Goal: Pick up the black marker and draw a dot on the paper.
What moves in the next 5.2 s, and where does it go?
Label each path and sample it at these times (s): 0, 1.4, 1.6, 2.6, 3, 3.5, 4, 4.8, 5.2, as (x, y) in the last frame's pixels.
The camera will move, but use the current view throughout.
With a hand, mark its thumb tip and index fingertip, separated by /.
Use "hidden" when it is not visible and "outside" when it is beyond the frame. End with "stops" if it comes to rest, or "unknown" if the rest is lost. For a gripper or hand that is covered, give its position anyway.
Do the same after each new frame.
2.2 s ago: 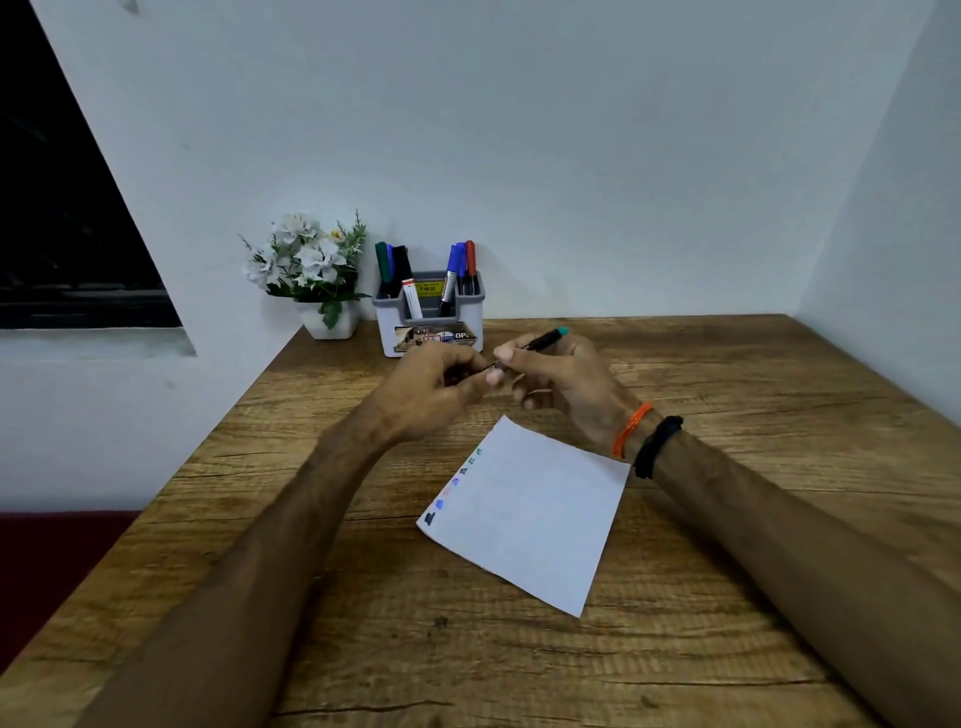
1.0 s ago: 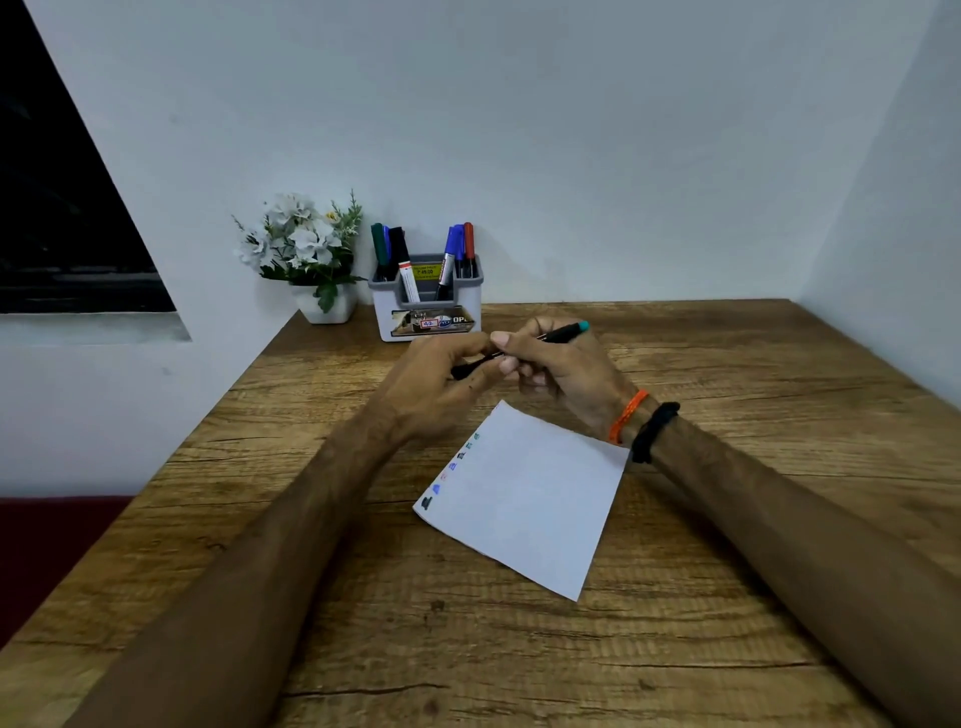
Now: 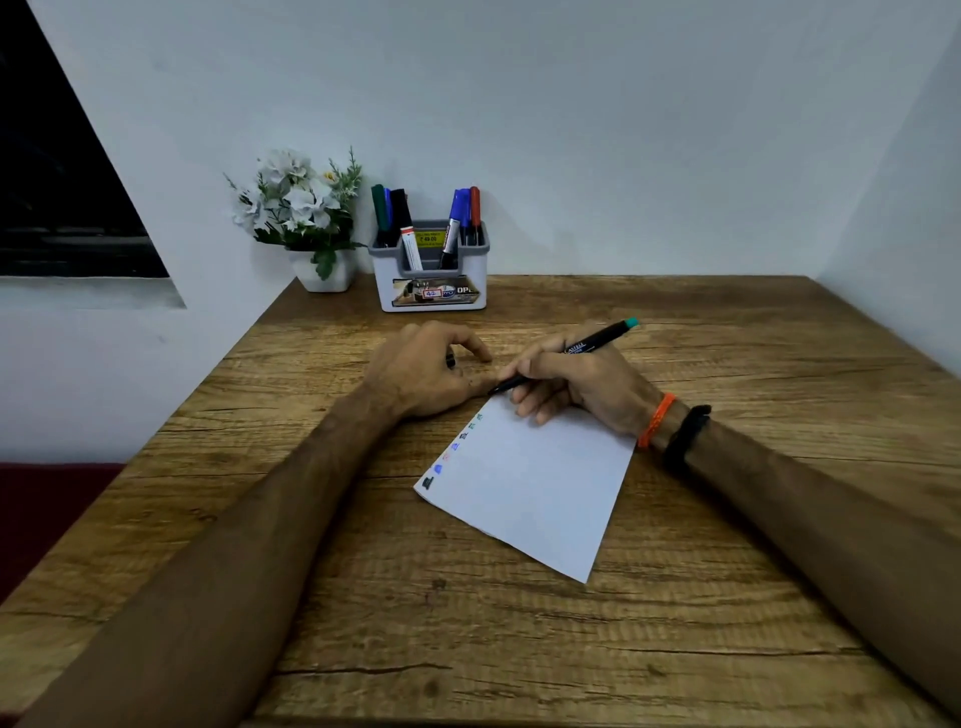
black marker: (568, 354) (559, 362) (560, 361) (561, 360) (560, 358) (584, 330) (583, 325) (514, 329) (515, 331)
black marker cap: (451, 357) (451, 358) (450, 357) (451, 358) (451, 358) (435, 333) (461, 331) (455, 318) (467, 314)
left hand: (504, 368)/(488, 357) (504, 377)/(491, 353) (505, 377)/(492, 354) (506, 375)/(490, 353) (504, 378)/(491, 354) (470, 337)/(472, 328) (480, 342)/(490, 323) (487, 318)/(491, 315) (480, 296)/(495, 317)
right hand: (520, 365)/(504, 379) (503, 390)/(501, 390) (505, 388)/(503, 388) (509, 390)/(506, 391) (504, 384)/(504, 387) (522, 343)/(531, 342) (545, 314)/(526, 324) (536, 324)/(521, 322) (531, 329)/(525, 337)

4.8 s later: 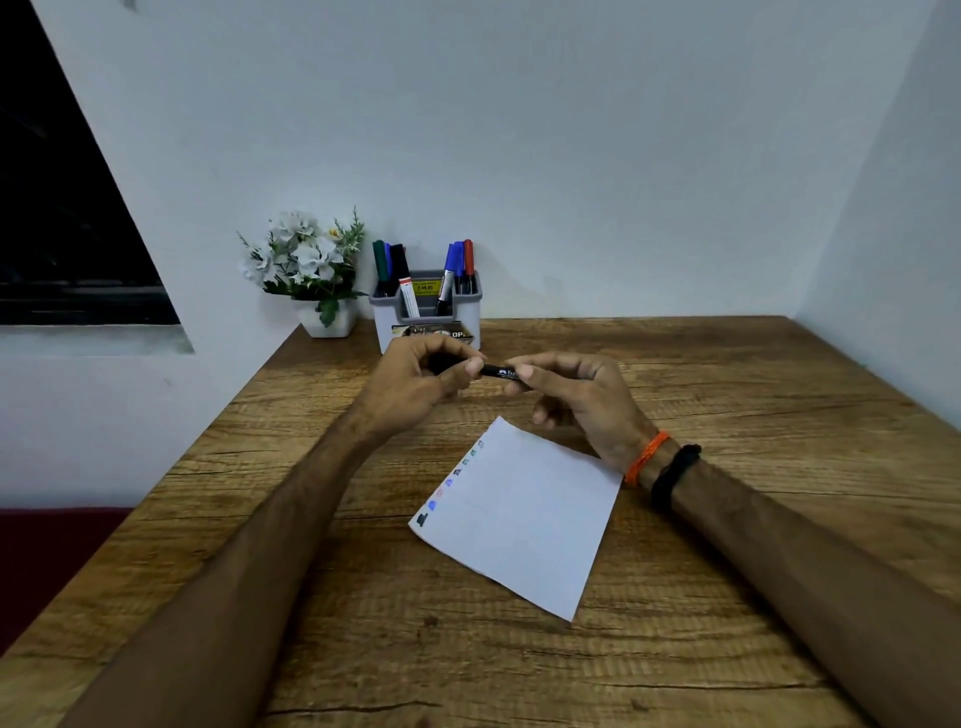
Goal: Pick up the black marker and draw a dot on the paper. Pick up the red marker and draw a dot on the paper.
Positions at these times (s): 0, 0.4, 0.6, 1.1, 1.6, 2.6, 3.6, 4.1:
black marker: (503, 372) (505, 374) (502, 376) (502, 375) (492, 370) (403, 246) (373, 275) (373, 275)
black marker cap: (447, 363) (459, 359) (456, 359) (457, 358) (472, 314) (405, 201) (367, 258) (367, 258)
left hand: (478, 363)/(482, 360) (471, 343)/(485, 362) (471, 342)/(482, 361) (473, 344)/(482, 362) (490, 330)/(445, 298) (424, 379)/(397, 363) (426, 378)/(397, 362) (463, 379)/(443, 360)
right hand: (523, 368)/(509, 366) (519, 373)/(514, 380) (515, 375)/(512, 381) (515, 376)/(512, 383) (493, 384)/(487, 286) (398, 255)/(400, 170) (433, 264)/(423, 233) (485, 273)/(481, 258)

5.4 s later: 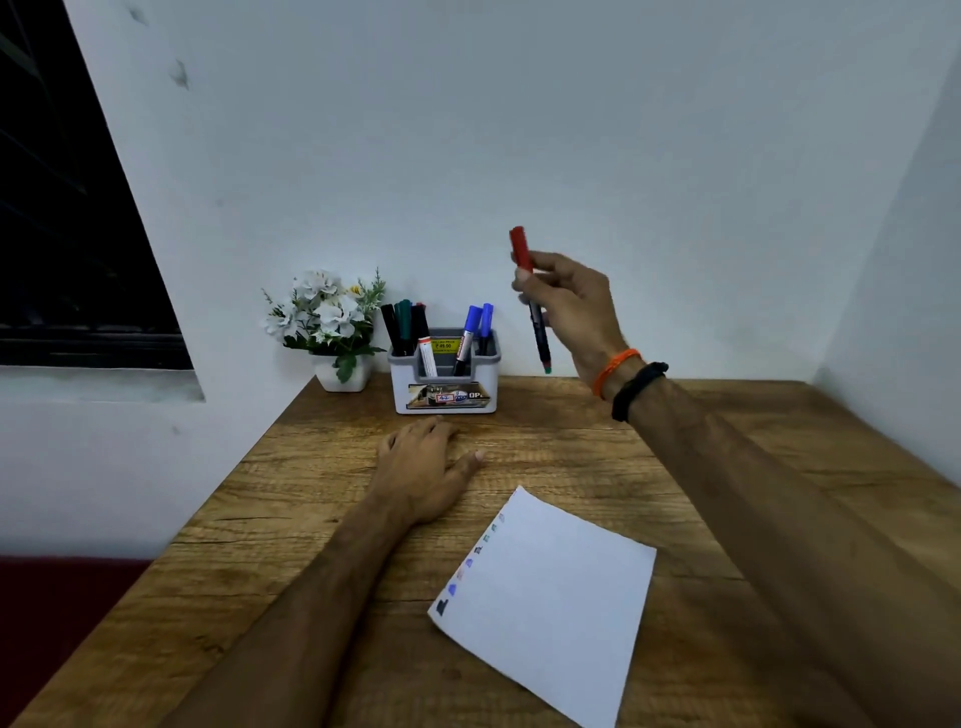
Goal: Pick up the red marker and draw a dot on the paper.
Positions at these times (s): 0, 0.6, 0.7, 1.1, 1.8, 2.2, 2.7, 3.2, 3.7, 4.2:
red marker: (533, 302) (504, 455) (512, 449) (532, 431) (550, 440) (576, 433) (580, 472) stops
red marker cap: (521, 249) (473, 441) (472, 440) (475, 447) (481, 461) (462, 475) (463, 483) stops
left hand: (481, 447)/(459, 424) (481, 423)/(477, 420) (470, 421)/(468, 418) (514, 450)/(506, 473) (534, 446)/(538, 462) (515, 512)/(507, 463) (518, 535)/(512, 482) (494, 536)/(512, 476) stops
right hand: (520, 277)/(517, 262) (502, 471)/(511, 449) (515, 456)/(522, 446) (521, 419)/(523, 432) (515, 423)/(545, 448) (556, 415)/(521, 423) (527, 489)/(515, 495) (527, 492)/(521, 501) stops

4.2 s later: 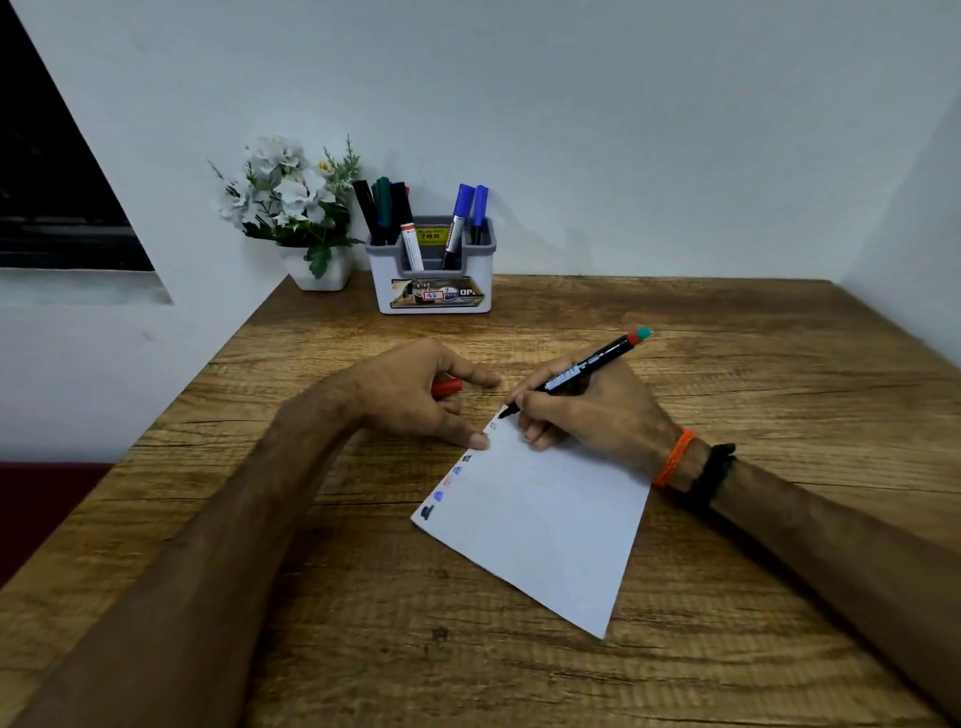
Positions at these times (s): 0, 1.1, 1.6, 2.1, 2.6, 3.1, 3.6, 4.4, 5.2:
red marker: (577, 372) (574, 369) (573, 369) (575, 368) (576, 367) (578, 364) (608, 335) (552, 343) (523, 341)
red marker cap: (446, 387) (447, 389) (448, 390) (448, 390) (448, 390) (448, 390) (449, 354) (480, 348) (461, 333)
left hand: (491, 442)/(508, 377) (493, 440)/(510, 378) (491, 441)/(510, 378) (492, 438)/(510, 377) (492, 440)/(511, 378) (492, 441)/(510, 380) (479, 369)/(481, 348) (496, 360)/(511, 345) (482, 332)/(486, 336)
right hand: (520, 397)/(514, 404) (521, 392)/(517, 402) (519, 392)/(517, 400) (521, 391)/(520, 401) (520, 390)/(521, 403) (523, 389)/(521, 399) (543, 340)/(550, 344) (565, 322)/(534, 333) (543, 337)/(541, 346)

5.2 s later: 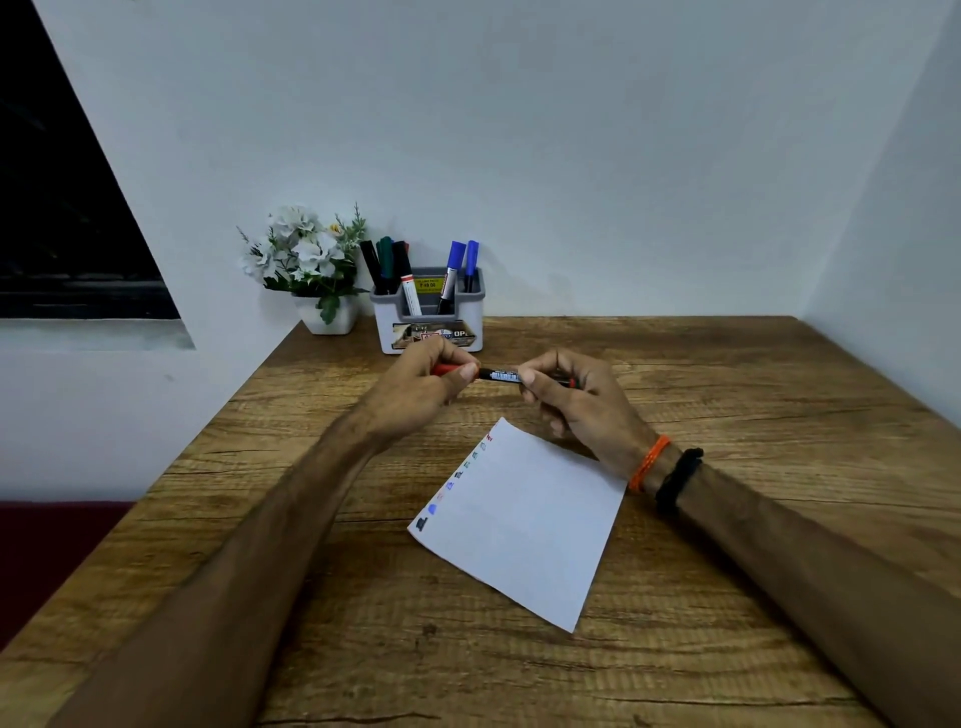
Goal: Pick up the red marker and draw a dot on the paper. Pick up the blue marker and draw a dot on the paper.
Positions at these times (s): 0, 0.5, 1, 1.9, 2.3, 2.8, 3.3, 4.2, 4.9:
red marker: (506, 375) (490, 367) (486, 371) (407, 240) (386, 251) (391, 267) stops
blue marker: (471, 267) (471, 267) (471, 267) (471, 267) (471, 267) (471, 267) (471, 267) (469, 271) (478, 240)
red marker cap: (452, 369) (443, 332) (478, 310) (413, 199) (384, 222) (389, 257) stops
blue marker cap: (471, 258) (471, 258) (471, 258) (471, 258) (471, 258) (471, 258) (471, 258) (470, 262) (485, 212)
left hand: (470, 368)/(474, 371) (465, 352)/(456, 328) (492, 337)/(450, 294) (417, 378)/(389, 363) (418, 377)/(390, 364) (418, 378)/(390, 365) (432, 375)/(408, 360) (462, 378)/(444, 358) (461, 381)/(441, 362)
right hand: (522, 371)/(521, 380) (503, 379)/(506, 371) (478, 368)/(474, 258) (401, 245)/(407, 158) (383, 246)/(374, 194) (417, 264)/(380, 228) (483, 277)/(474, 253) (471, 268)/(473, 242) (469, 236)/(475, 227)

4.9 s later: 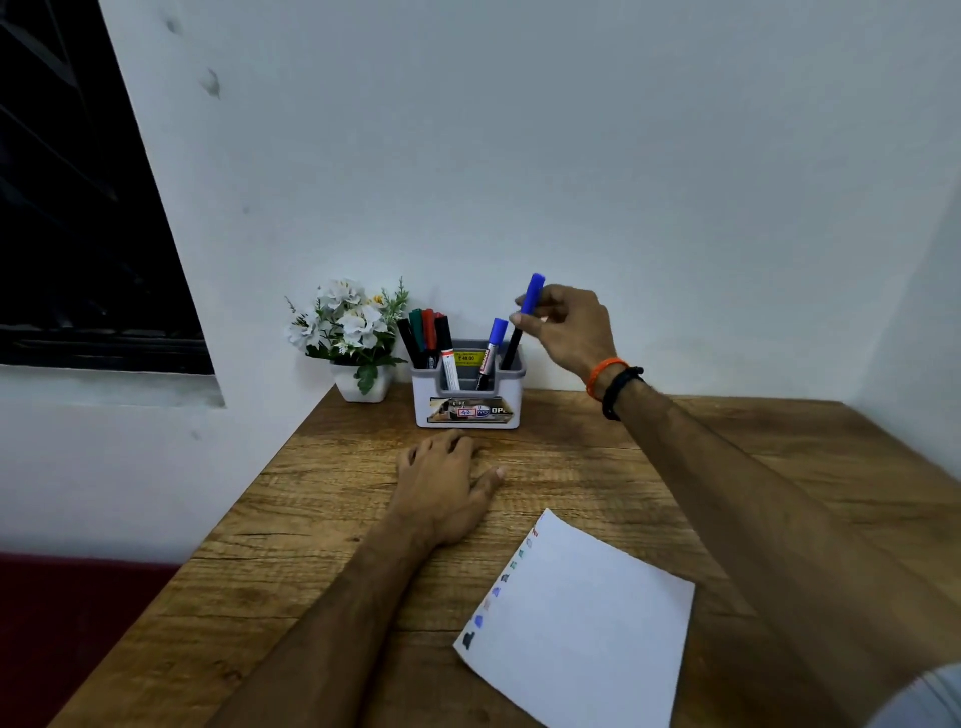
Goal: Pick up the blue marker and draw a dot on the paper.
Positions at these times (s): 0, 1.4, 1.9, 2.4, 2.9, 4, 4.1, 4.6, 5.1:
blue marker: (522, 320) (577, 471) (585, 474) (618, 482) stops
blue marker cap: (532, 294) (516, 486) (513, 488) (495, 502) stops
left hand: (502, 464)/(479, 440) (558, 481)/(566, 508) (579, 491)/(582, 490) (552, 555)/(534, 494) stops
right hand: (514, 316)/(520, 307) (537, 448)/(547, 481) (551, 451)/(572, 479) (564, 492)/(554, 500) (562, 510)/(553, 517) stops

